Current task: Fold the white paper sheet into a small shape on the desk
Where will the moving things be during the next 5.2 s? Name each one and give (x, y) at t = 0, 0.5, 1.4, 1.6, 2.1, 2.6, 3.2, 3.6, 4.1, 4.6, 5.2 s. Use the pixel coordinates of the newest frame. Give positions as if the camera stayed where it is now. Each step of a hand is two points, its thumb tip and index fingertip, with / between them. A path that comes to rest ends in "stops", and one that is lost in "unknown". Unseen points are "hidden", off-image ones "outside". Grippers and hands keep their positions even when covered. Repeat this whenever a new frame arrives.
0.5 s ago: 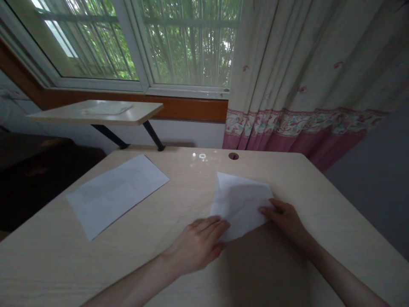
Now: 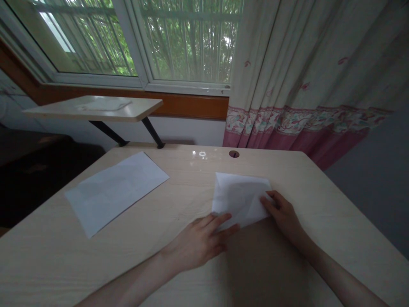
left hand: (228, 248)/(238, 228) (227, 244)/(238, 230) (222, 243)/(237, 229) (220, 240)/(235, 227) (222, 237)/(225, 227) (221, 241)/(231, 228) (225, 248)/(232, 228) (227, 250)/(231, 229) (226, 259)/(231, 243) stops
right hand: (262, 198)/(261, 199) (265, 197)/(265, 198) (258, 230)/(243, 221) (255, 228)/(240, 219) (252, 237)/(236, 225) (249, 247)/(236, 224) (247, 247)/(236, 222) (251, 245)/(239, 223) stops

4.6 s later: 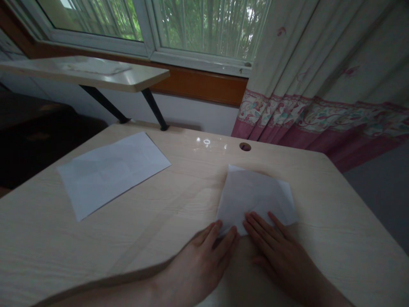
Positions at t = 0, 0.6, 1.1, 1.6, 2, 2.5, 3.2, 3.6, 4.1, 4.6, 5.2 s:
left hand: (227, 264)/(235, 244) (227, 264)/(234, 244) (226, 265)/(230, 234) (238, 272)/(240, 243) (241, 273)/(236, 243) (248, 280)/(235, 245) (232, 294)/(228, 259) (232, 260)/(229, 236) (238, 261)/(242, 237) (245, 253)/(248, 230) (248, 257)/(250, 237)
right hand: (254, 250)/(244, 226) (255, 250)/(244, 226) (253, 251)/(241, 227) (255, 247)/(242, 227) (256, 246)/(242, 228) (256, 246)/(242, 227) (256, 247)/(242, 227) (257, 245)/(242, 228) (261, 242)/(243, 226) (267, 229)/(249, 217) (267, 230)/(249, 219)

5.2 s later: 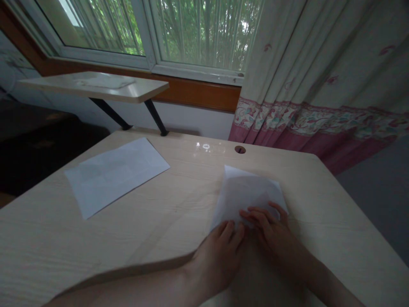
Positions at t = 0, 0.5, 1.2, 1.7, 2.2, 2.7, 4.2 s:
white folded paper sheet: (249, 199) (249, 199) (249, 199) (249, 199) (250, 200) (251, 199) (237, 198)
left hand: (242, 253)/(245, 234) (246, 257)/(245, 238) (245, 259)/(245, 239) (242, 252)/(244, 234) (239, 247)/(239, 230) (228, 246)/(225, 230) (220, 234)/(225, 225)
right hand: (258, 225)/(242, 216) (261, 229)/(242, 218) (261, 230)/(242, 219) (263, 229)/(242, 217) (261, 231)/(241, 220) (253, 236)/(238, 222) (250, 219)/(238, 217)

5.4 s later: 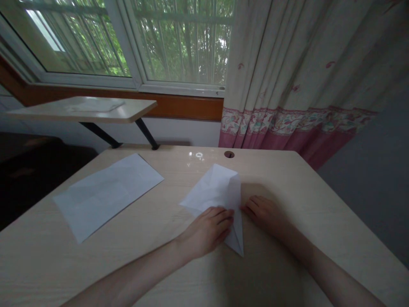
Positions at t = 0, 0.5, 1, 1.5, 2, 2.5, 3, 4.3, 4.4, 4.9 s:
white folded paper sheet: (218, 200) (219, 199) (218, 199) (218, 199) (219, 199) (218, 199) (217, 198) (222, 197) (224, 196) (226, 196)
right hand: (244, 206)/(247, 210) (243, 212)/(246, 217) (246, 227)/(245, 234) (251, 250)/(251, 259) (253, 264)/(255, 270) (247, 210)/(252, 218) (244, 209)/(248, 213) (250, 206)/(240, 200) (252, 205)/(243, 200) (245, 207)/(239, 200)

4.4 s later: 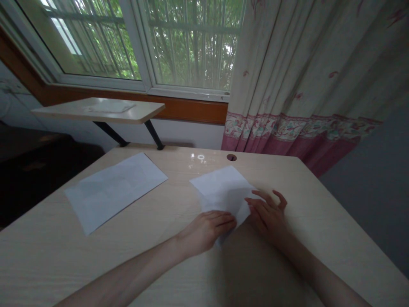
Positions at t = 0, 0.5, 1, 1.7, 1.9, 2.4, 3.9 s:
white folded paper sheet: (225, 198) (227, 198) (227, 198) (227, 195) (224, 192) (219, 193) (217, 195)
left hand: (223, 230)/(239, 226) (226, 236)/(239, 229) (222, 253)/(233, 235) (220, 225)/(224, 221) (219, 218)/(221, 217) (206, 206)/(210, 203) (225, 229)/(234, 219)
right hand: (252, 207)/(244, 202) (246, 210)/(239, 202) (245, 211)/(237, 202) (242, 224)/(236, 205) (242, 224)/(236, 205) (244, 216)/(236, 213) (243, 213)/(241, 217)

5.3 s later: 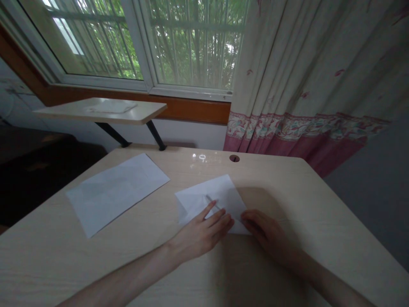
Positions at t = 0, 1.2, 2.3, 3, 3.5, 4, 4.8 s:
right hand: (248, 223)/(242, 222) (248, 247)/(233, 239) (250, 241)/(234, 233) (250, 242)/(235, 233) (266, 246)/(246, 235) (244, 257)/(241, 235) (244, 261)/(241, 237)

